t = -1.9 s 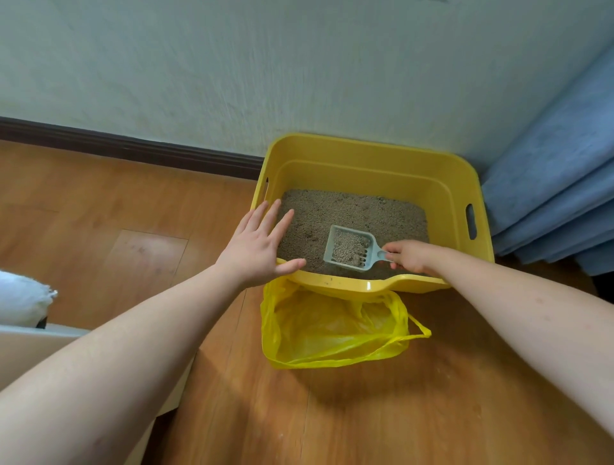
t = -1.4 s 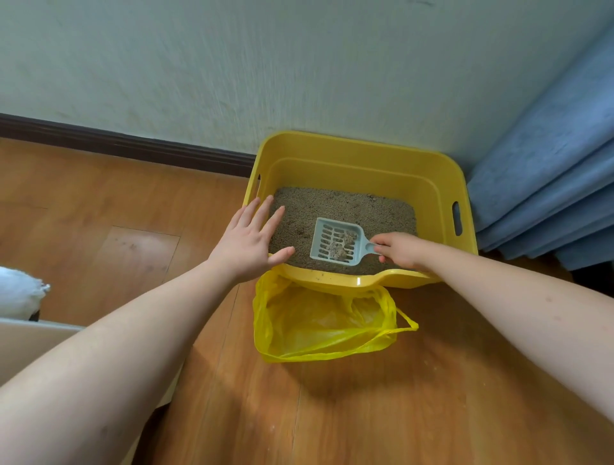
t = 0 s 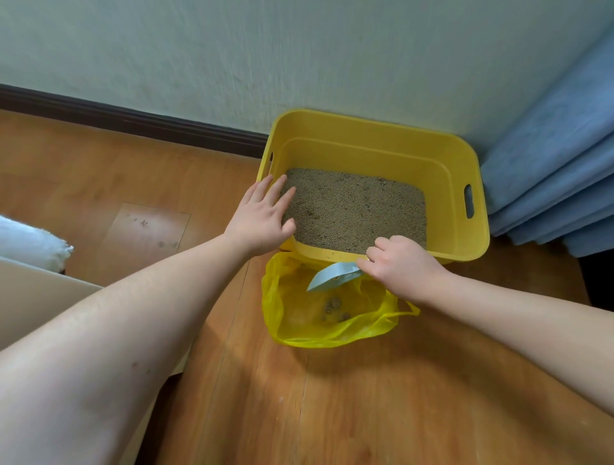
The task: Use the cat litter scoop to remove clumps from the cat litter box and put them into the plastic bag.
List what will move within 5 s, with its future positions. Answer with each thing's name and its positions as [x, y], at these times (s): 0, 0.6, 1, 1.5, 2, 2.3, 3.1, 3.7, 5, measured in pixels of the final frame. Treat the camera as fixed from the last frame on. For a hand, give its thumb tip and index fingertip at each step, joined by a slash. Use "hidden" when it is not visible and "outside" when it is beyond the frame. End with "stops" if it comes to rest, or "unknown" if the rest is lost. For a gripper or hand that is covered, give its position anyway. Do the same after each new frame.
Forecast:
light blue litter scoop: [342, 274] [361, 217] [348, 216] [316, 214] [315, 219] [312, 218] [357, 214] [356, 238] [408, 199]
left hand: [294, 215]/[294, 184] [297, 220]/[290, 181] [303, 230]/[289, 179] [303, 232]/[287, 177] [302, 232]/[285, 175] [302, 232]/[286, 176] [303, 231]/[286, 176] [302, 230]/[287, 178] [304, 229]/[307, 193]
right hand: [385, 266]/[380, 270] [393, 218]/[385, 211] [373, 211]/[367, 210] [334, 207]/[328, 205] [334, 216]/[327, 214] [335, 216]/[327, 214] [392, 214]/[381, 213] [392, 231]/[379, 230] [435, 195]/[438, 211]

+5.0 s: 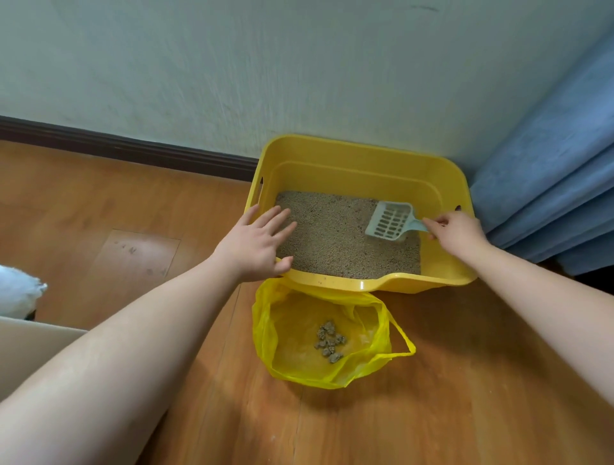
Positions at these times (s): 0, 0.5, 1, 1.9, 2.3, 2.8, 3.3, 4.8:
light blue litter scoop: [398, 221] [403, 212] [391, 211] [355, 210] [327, 205] [315, 209] [336, 212] [357, 263]
left hand: [294, 255]/[296, 218] [292, 234]/[295, 208] [291, 237]/[292, 203] [286, 239]/[292, 206] [287, 238]/[292, 206] [287, 239]/[293, 206] [287, 236]/[293, 205] [284, 239]/[287, 208]
right hand: [425, 217]/[429, 233] [433, 209]/[430, 218] [420, 201]/[417, 208] [379, 208]/[376, 210] [350, 201]/[346, 203] [338, 210]/[331, 213] [372, 216]/[365, 216] [404, 248]/[391, 252]

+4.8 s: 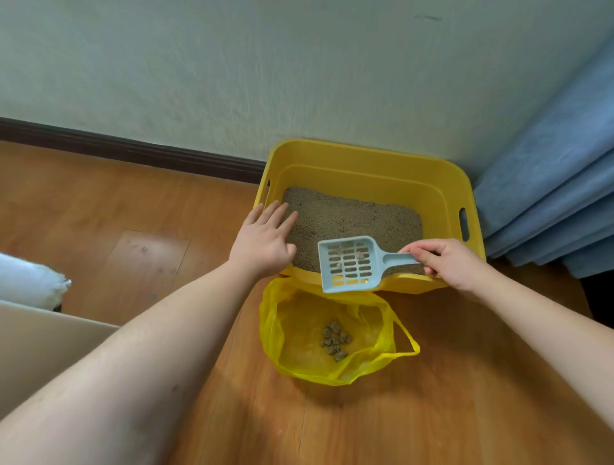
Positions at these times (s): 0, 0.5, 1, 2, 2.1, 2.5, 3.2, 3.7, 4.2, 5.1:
light blue litter scoop: [363, 263] [350, 307] [339, 284] [389, 220] [385, 216] [372, 216] [370, 216] [370, 231] [356, 286] [427, 236]
right hand: [409, 248]/[396, 252] [389, 301]/[379, 300] [391, 275]/[381, 274] [405, 236]/[396, 232] [399, 232]/[388, 227] [371, 238]/[361, 234] [386, 246]/[377, 250] [410, 252]/[396, 253] [415, 268]/[398, 265] [453, 216]/[449, 220]

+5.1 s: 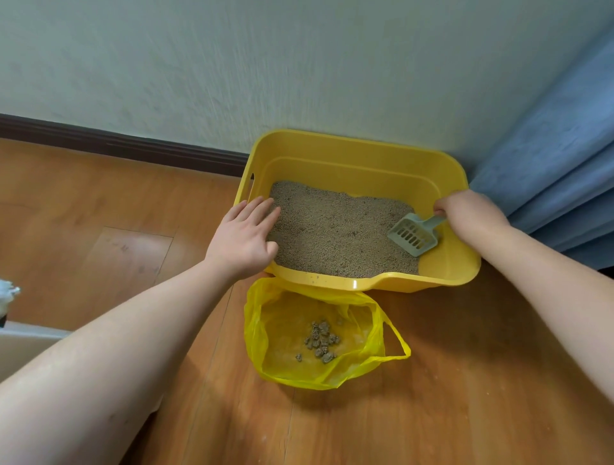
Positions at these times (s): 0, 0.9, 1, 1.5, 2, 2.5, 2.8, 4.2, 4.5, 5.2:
light blue litter scoop: [418, 232] [375, 250] [371, 251] [318, 251] [302, 244] [351, 233] [365, 233] [323, 313] [321, 318] [370, 234]
right hand: [446, 211]/[441, 216] [406, 237]/[404, 239] [403, 240]/[399, 242] [345, 247]/[341, 247] [331, 242]/[325, 239] [391, 236]/[380, 236] [407, 233]/[396, 234] [369, 295]/[361, 297] [366, 308]/[350, 301] [415, 230]/[401, 227]

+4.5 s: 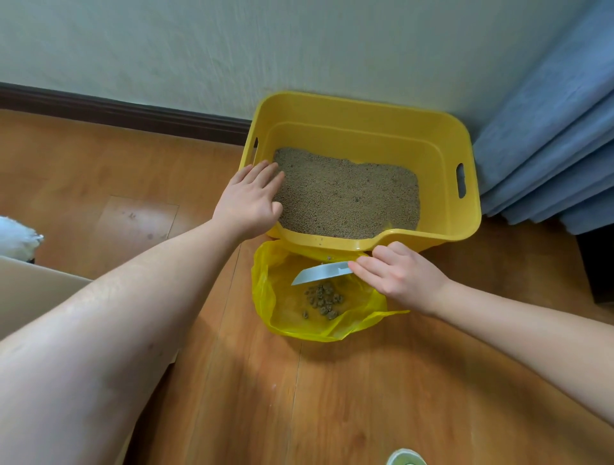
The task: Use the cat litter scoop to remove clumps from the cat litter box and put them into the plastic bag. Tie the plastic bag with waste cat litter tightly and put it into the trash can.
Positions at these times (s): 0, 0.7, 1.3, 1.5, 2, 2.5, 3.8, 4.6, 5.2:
light blue litter scoop: [326, 272] [373, 195] [349, 206] [361, 208] [337, 202] [343, 201] stops
yellow plastic bag: [319, 293] [319, 293] [319, 293] [319, 293] [319, 293] [319, 293] [317, 289] [302, 332] hidden
left hand: [277, 198]/[281, 170] [276, 196]/[283, 172] [277, 200]/[283, 177] [277, 203]/[284, 178] [279, 203]/[289, 183] [285, 221]/[292, 191] [265, 285]/[256, 285] [225, 323]/[234, 267] unknown
right hand: [370, 262]/[354, 257] [417, 190]/[404, 188] [383, 210]/[368, 202] [397, 202]/[383, 200] [360, 199]/[355, 197] [360, 233]/[351, 234] [380, 292]/[379, 290] [400, 322]/[390, 310] unknown

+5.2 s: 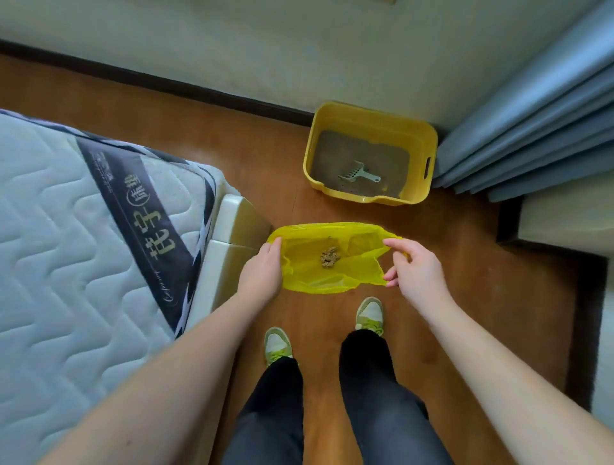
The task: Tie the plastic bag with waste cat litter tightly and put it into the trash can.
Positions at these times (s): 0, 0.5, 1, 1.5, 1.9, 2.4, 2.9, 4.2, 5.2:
yellow plastic bag: [330, 257] [314, 311] [292, 438] [230, 461] outside outside hidden hidden hidden
left hand: [272, 260]/[276, 235] [249, 315]/[266, 299] [207, 420]/[264, 378] [100, 367]/[167, 314] [183, 360]/[149, 285] [120, 315]/[144, 290] unknown
right hand: [402, 250]/[385, 239] [388, 309]/[363, 283] [308, 415]/[321, 352] outside unknown

